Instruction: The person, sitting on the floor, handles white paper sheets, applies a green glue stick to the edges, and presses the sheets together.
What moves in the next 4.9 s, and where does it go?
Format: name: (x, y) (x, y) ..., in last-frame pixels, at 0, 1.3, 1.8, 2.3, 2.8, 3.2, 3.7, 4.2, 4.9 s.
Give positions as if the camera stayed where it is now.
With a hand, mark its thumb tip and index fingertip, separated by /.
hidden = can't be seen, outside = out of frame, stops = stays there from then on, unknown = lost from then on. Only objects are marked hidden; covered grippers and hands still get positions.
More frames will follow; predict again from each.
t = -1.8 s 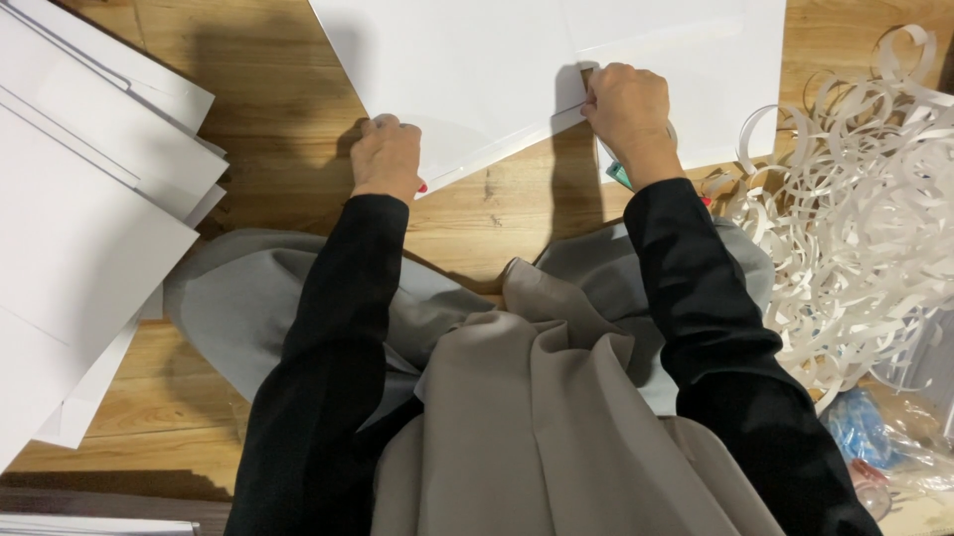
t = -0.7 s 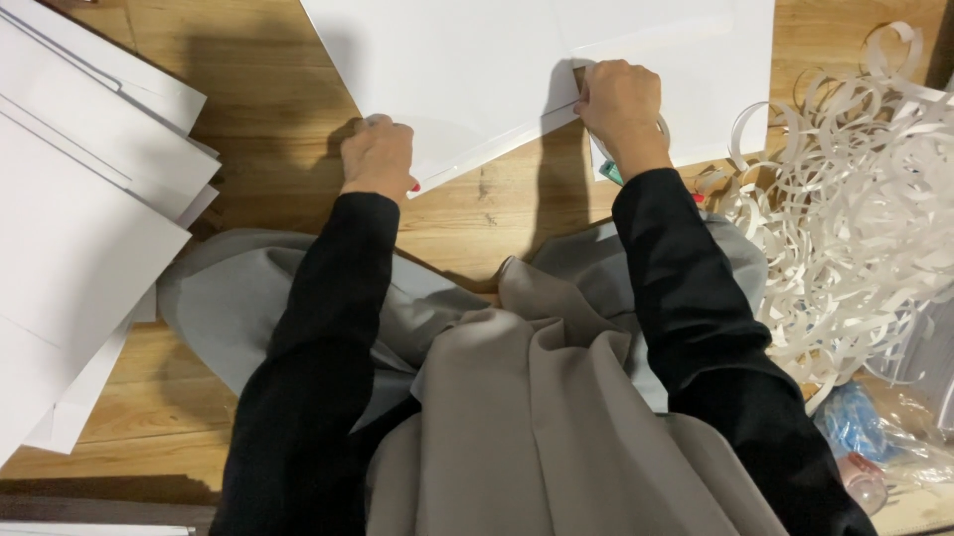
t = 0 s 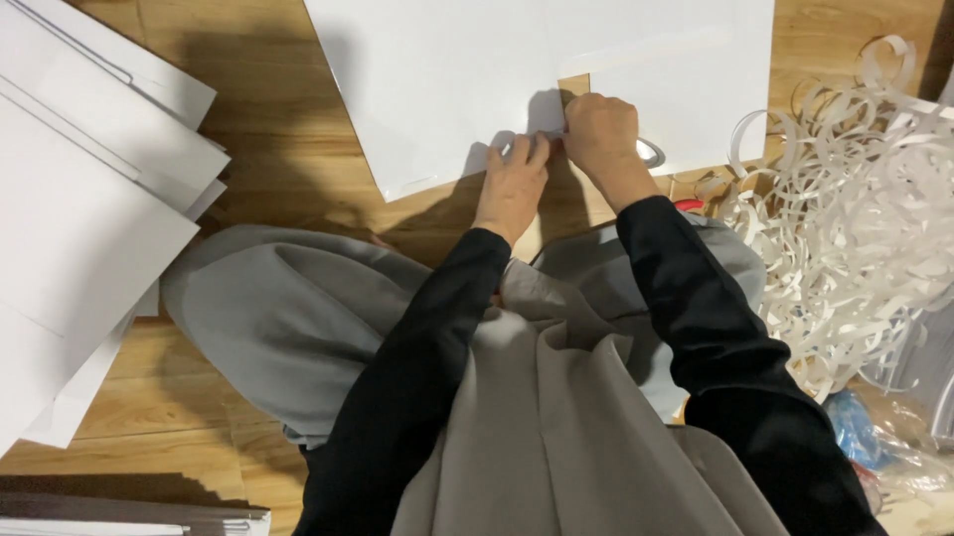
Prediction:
roll of white tape: (632, 149) (811, 164) (861, 294) (693, 492) hidden hidden hidden hidden hidden
left hand: (525, 179)/(534, 161) (541, 178)/(565, 113) (416, 198)/(409, 140) (431, 212)/(409, 155) (400, 183)/(391, 116) (397, 189)/(395, 114) (397, 185)/(395, 113) (373, 167)/(397, 103) (379, 178)/(398, 101)
right hand: (580, 126)/(584, 129) (922, 87)/(932, 95) (941, 275)/(943, 256) (685, 472)/(684, 447) (629, 271)/(647, 232) (466, 222)/(491, 153) (477, 194)/(483, 173) (407, 206)/(396, 206) (419, 239)/(394, 220)

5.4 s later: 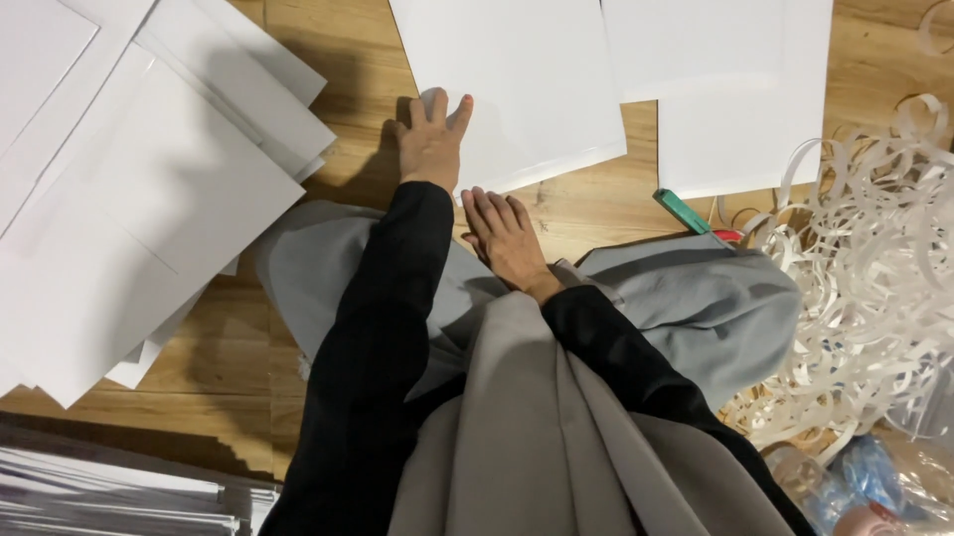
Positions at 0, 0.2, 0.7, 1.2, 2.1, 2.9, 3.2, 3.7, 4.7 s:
right hand: (467, 234)/(466, 196) (469, 242)/(463, 207) (474, 238)/(466, 225) (462, 198)/(466, 202) (467, 197)/(467, 195) (460, 202)/(464, 202) (465, 203)/(462, 202) (476, 192)/(482, 198) (466, 194)/(471, 196)

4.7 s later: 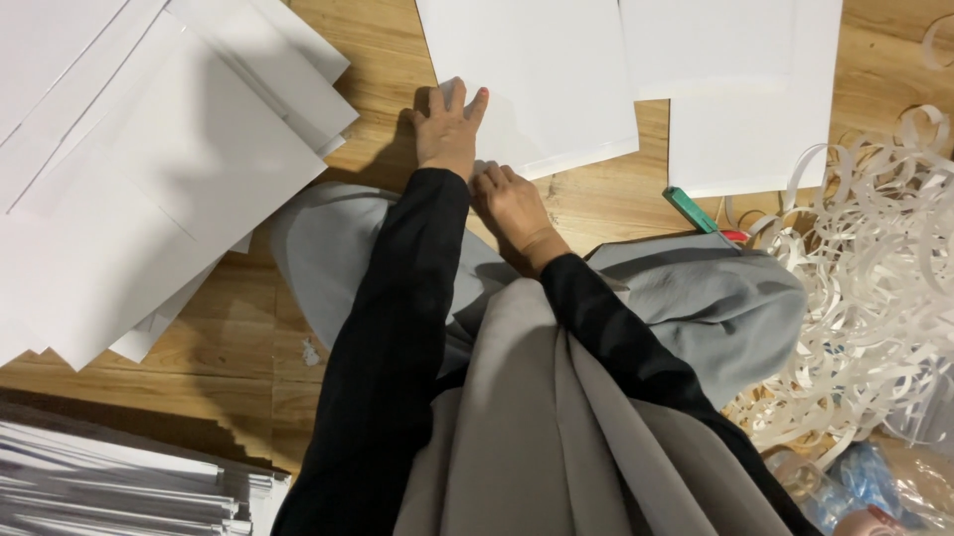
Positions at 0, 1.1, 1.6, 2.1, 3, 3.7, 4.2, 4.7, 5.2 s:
white paper envelope: (529, 71) (529, 71) (529, 71) (533, 41) (546, 44) (542, 44) (548, 45) (529, 38) (529, 33)
white tape backing strip: (552, 159) (609, 169) hidden hidden hidden hidden hidden hidden hidden
left hand: (462, 150)/(483, 91) (455, 146)/(485, 90) (461, 178)/(489, 100) (520, 199)/(524, 141) (491, 180)/(499, 168) (478, 168)/(464, 143) (440, 179)/(441, 137) (455, 193)/(450, 134) (452, 184)/(451, 132)
right hand: (480, 186)/(484, 187) (655, 187)/(652, 180) unknown

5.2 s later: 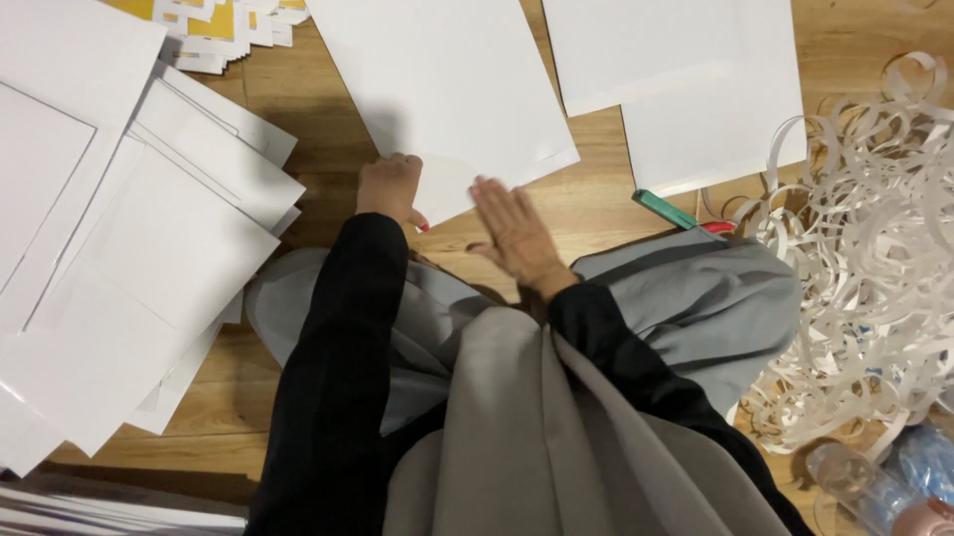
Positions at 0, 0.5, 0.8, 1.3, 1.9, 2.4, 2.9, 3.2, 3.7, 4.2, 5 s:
white paper envelope: (444, 86) (427, 102) (427, 102) (427, 102) (427, 102) (427, 102) (419, 100) (432, 86) outside outside outside
white paper envelope: (638, 45) (638, 45) (638, 45) (638, 45) (638, 45) (638, 45) (638, 45) (638, 45) (638, 45) (638, 45) outside
green stick-shaped tool: (666, 210) (666, 210) (636, 209) (508, 184) (552, 154) (432, 230) (469, 271) (493, 298) (503, 299) stops
left hand: (422, 225)/(413, 178) (424, 228)/(413, 185) (434, 235)/(419, 193) (432, 233)/(416, 181) (434, 234)/(419, 188) (429, 211)/(422, 177) (415, 199)/(356, 192) (443, 188)/(408, 173) (288, 267)/(246, 199) outside (452, 196)/(448, 145)
right hand: (465, 255)/(471, 188) (536, 202)/(564, 147) (639, 218)/(642, 204) (517, 199)/(517, 176) (554, 173)/(558, 156) (451, 236)/(444, 223) (472, 290)/(458, 279) (485, 292)/(493, 286) (510, 275)/(510, 269) (615, 140)/(623, 113) (473, 186)/(494, 127)

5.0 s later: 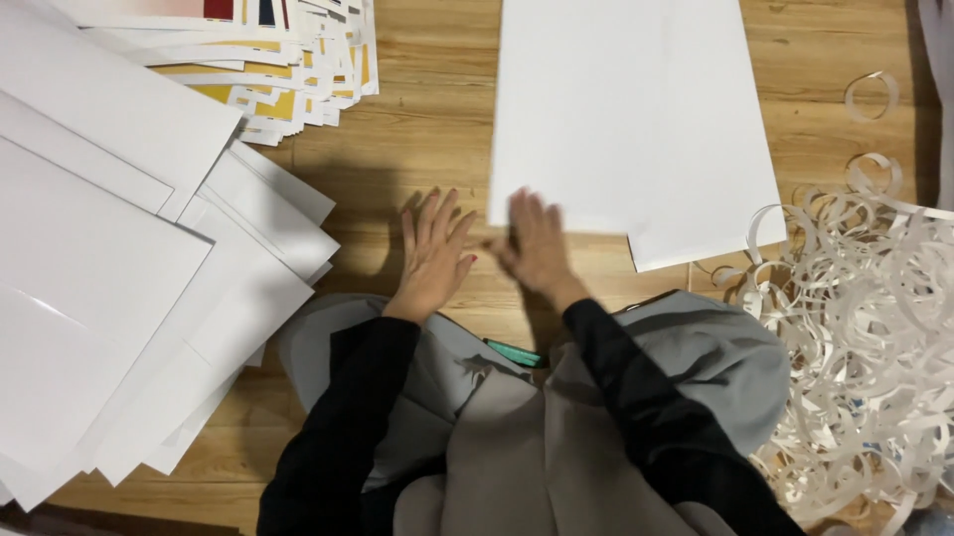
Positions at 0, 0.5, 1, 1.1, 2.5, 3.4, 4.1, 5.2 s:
white paper envelope: (574, 97) (502, 162) (480, 149) (484, 152) (484, 152) (484, 152) (481, 137) (512, 149)
white tape backing strip: hidden hidden hidden hidden hidden hidden (472, 285) (576, 267)
left hand: (471, 257)/(472, 213) (464, 269)/(455, 229) (501, 282)/(498, 227) (501, 282)/(497, 224) (506, 284)/(495, 206) (500, 276)/(495, 210) (415, 235)/(370, 215) (480, 276)/(487, 239)
right hand: (490, 249)/(511, 200) (509, 297)/(512, 255) (522, 278)/(538, 263) (528, 278)/(549, 274) (566, 86)/(594, 90) (543, 206)/(576, 189) (546, 308)/(549, 305) (515, 322)/(501, 295)

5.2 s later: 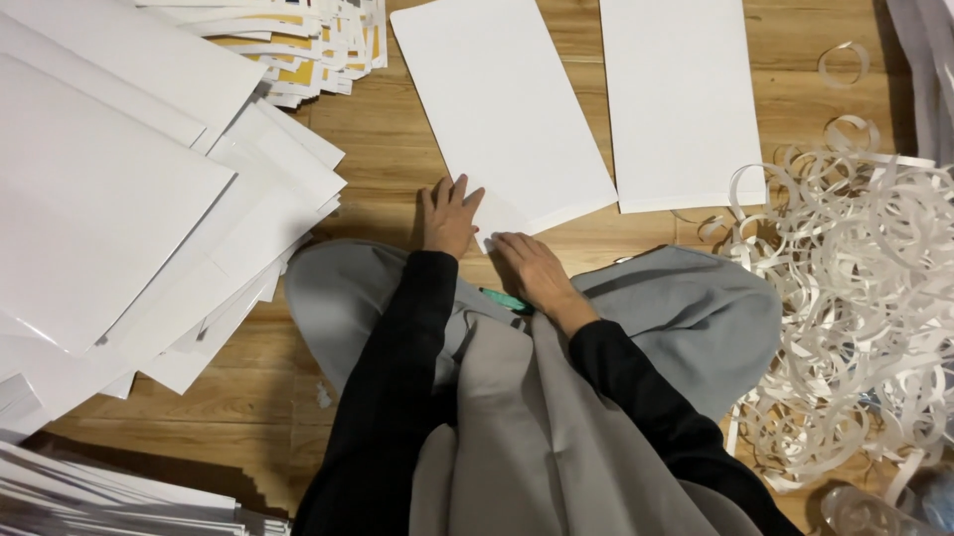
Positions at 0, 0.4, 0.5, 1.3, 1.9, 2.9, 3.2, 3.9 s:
white paper envelope: (504, 112) (501, 109) (501, 109) (501, 109) (501, 109) (501, 109) (497, 113) (487, 100)
left hand: (475, 225)/(481, 190) (467, 233)/(482, 190) (466, 231)/(482, 191) (468, 238)/(481, 191) (468, 236)/(478, 191) (474, 239)/(477, 191) (470, 240)/(476, 205) (493, 228)/(503, 198)
right hand: (507, 268)/(494, 241) (489, 255)/(473, 229) (486, 250)/(471, 229) (478, 244)/(473, 213) (485, 249)/(480, 217) (806, 203)/(807, 182) (607, 186)/(617, 174) (569, 210)/(579, 196)

